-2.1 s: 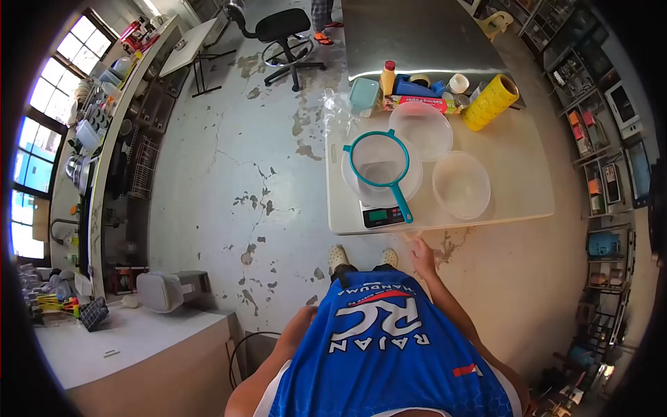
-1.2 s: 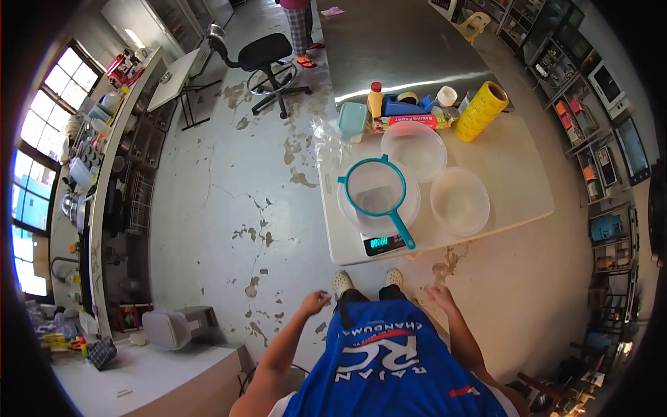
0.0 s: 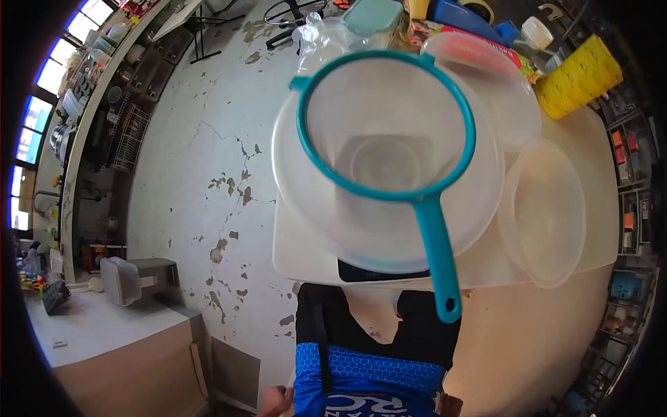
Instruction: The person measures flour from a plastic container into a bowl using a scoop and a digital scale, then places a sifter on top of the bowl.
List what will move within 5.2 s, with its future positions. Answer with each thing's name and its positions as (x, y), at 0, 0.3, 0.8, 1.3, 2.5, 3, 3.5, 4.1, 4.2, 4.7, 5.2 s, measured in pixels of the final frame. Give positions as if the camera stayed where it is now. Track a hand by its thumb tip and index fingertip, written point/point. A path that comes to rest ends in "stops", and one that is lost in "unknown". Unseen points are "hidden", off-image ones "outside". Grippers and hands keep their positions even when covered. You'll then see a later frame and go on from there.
green plastic scoop: hidden hidden hidden hidden hidden (391, 285) (392, 263) hidden hidden hidden hidden
clear plastic flour container with flip lid: hidden (436, 260) (436, 260) (428, 258) (400, 264) (398, 276) (397, 277) (391, 279) stops
left hand: (293, 392)/(286, 396) (294, 390)/(286, 393) (378, 327)/(371, 314) (402, 267)/(391, 255) (357, 248)/(357, 242) (382, 277)/(371, 248) (383, 276)/(377, 255) (381, 276)/(379, 258) (382, 276)/(379, 256) (380, 275)/(378, 260) (375, 277)/(376, 265)
right hand: (441, 395)/(441, 401) (445, 394)/(441, 395) (481, 280)/(483, 275) (438, 220)/(442, 214) (418, 291)/(405, 291) (438, 245)/(434, 242) (398, 259)/(402, 254) (404, 257)/(411, 251) (406, 259)/(413, 252) (401, 253)/(407, 247) (399, 253)/(403, 247)

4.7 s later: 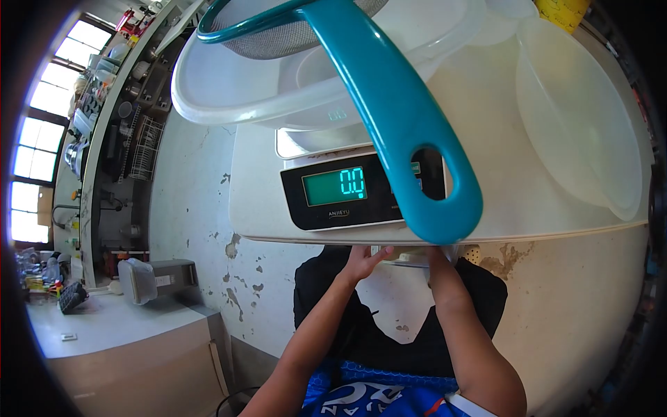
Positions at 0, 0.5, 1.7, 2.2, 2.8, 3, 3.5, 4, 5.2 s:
green plastic scoop: hidden hidden hidden (413, 241) (426, 254) (432, 259) (450, 318) outside outside
left hand: (390, 248)/(387, 230) (387, 253)/(388, 239) (393, 245)/(392, 228) (390, 239)/(379, 208) (377, 239)/(374, 207) (375, 239)/(374, 206) (372, 241)/(375, 209) (373, 239)/(375, 207) (377, 235)/(382, 211)
right hand: (424, 229)/(430, 222) (421, 229)/(426, 223) (417, 229)/(419, 227) (425, 243)/(430, 244) (448, 254)/(452, 261) (456, 259)/(459, 263) (495, 292)/(500, 309) (591, 322)/(588, 347) outside

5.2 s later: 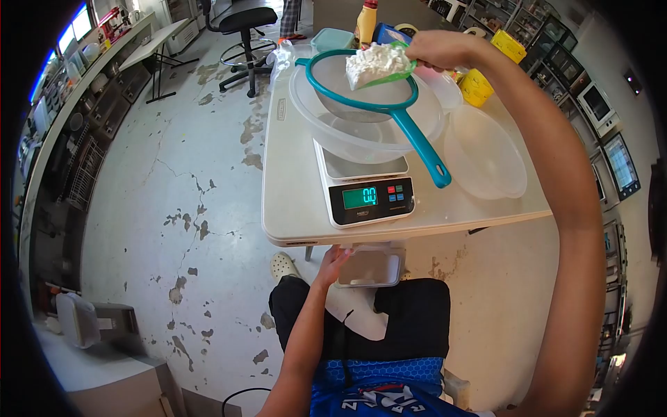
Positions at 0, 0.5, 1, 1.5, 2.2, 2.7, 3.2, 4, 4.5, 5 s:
green plastic scoop: (381, 66) (373, 57) (434, 51) (487, 252) (364, 264) hidden hidden (367, 267) (375, 269) (385, 270)
clear plastic flour container with flip lid: (370, 265) (371, 265) (370, 266) (370, 265) (358, 265) (357, 267) (356, 268) (367, 265) stops
right hand: (409, 56)/(427, 65) (388, 44)/(397, 40) (462, 49)/(471, 63) (504, 256)/(506, 268) (366, 261)/(370, 260) (354, 258)/(356, 260) (355, 253)/(358, 259) (377, 270)/(382, 271) (389, 272)/(392, 276) (400, 272)/(404, 279)

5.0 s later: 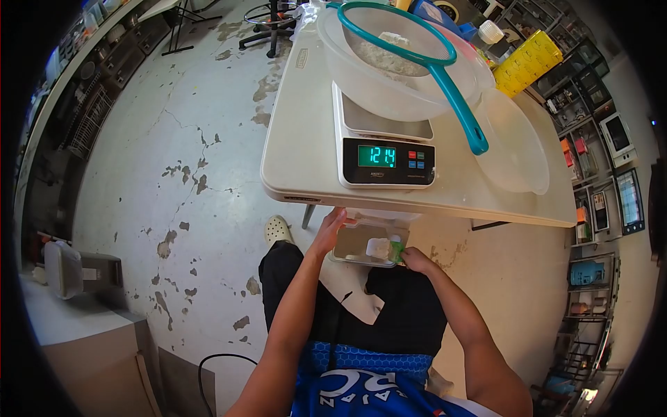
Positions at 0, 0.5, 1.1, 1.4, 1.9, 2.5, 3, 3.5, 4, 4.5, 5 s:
green plastic scoop: (385, 249) (390, 252) (414, 253) (420, 252) (477, 249) (540, 91) (434, 20) outside (522, 42) (513, 244) (396, 258)
left hand: (343, 209)/(349, 199) (342, 209)/(349, 200) (341, 210)/(348, 200) (342, 210)/(349, 200) (340, 210)/(347, 201) (341, 212)/(350, 209) (341, 214)/(349, 210) (341, 212)/(349, 209) (340, 208)/(350, 205) (340, 209)/(348, 203) (336, 216)/(346, 219)
right hand: (399, 254)/(402, 262) (406, 255)/(408, 264) (431, 254)/(437, 265) (439, 254)/(444, 265) (497, 249)/(505, 263) (562, 108)/(573, 123) (460, 13)/(474, 21) outside (550, 60)/(564, 81) (528, 255)/(528, 268) (413, 264)/(414, 274)

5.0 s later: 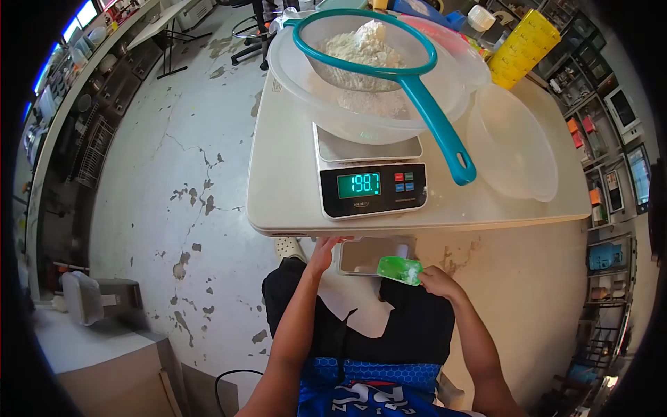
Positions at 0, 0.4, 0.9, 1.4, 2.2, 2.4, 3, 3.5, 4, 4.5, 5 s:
green plastic scoop: (401, 270) (378, 258) (377, 262) (372, 257) hidden hidden hidden (369, 251) stops
clear plastic flour container with flip lid: (375, 255) (376, 258) (375, 259) (372, 257) hidden hidden (354, 269) (371, 254) stops
left hand: (337, 234)/(348, 235) (332, 241)/(336, 232) (329, 239)/(334, 236) (335, 240)/(340, 233) (340, 254)/(333, 244) (324, 249)/(323, 241) (341, 251)/(341, 241) (342, 236)/(352, 234) (339, 230)/(349, 224) stops
right hand: (419, 276)/(421, 286) (392, 264)/(398, 268) (390, 266)/(396, 268) (381, 259)/(387, 261) (374, 275)/(378, 267) (371, 274)/(374, 266) (366, 244)/(369, 237) (377, 254)/(379, 260) (383, 254)/(386, 257) (386, 253)/(390, 256) (384, 256)/(388, 261)

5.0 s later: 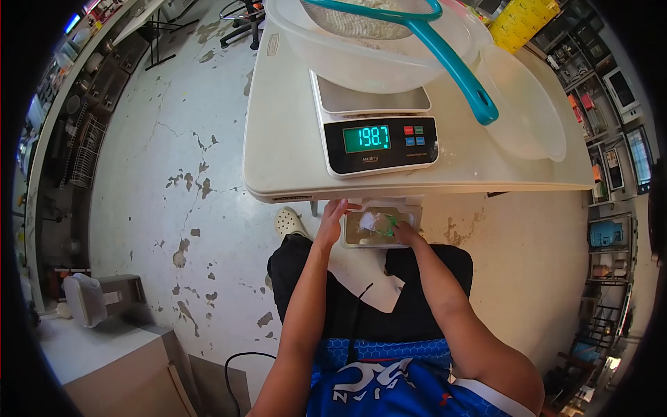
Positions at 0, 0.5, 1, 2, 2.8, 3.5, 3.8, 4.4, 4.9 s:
green plastic scoop: (378, 223) (374, 227) (373, 226) (505, 241) outside outside outside (576, 42) (528, 215)
left hand: (344, 198)/(354, 193) (345, 212)/(350, 208) (341, 204)/(349, 200) (339, 195)/(349, 183) (340, 195)/(351, 192) (339, 195)/(350, 191) (340, 195)/(351, 189) stops
right hand: (390, 227)/(394, 233) (378, 227)/(379, 232) (384, 228)/(387, 235) (525, 244)/(535, 258) outside outside outside (605, 74)/(617, 97) (548, 227)/(551, 242)

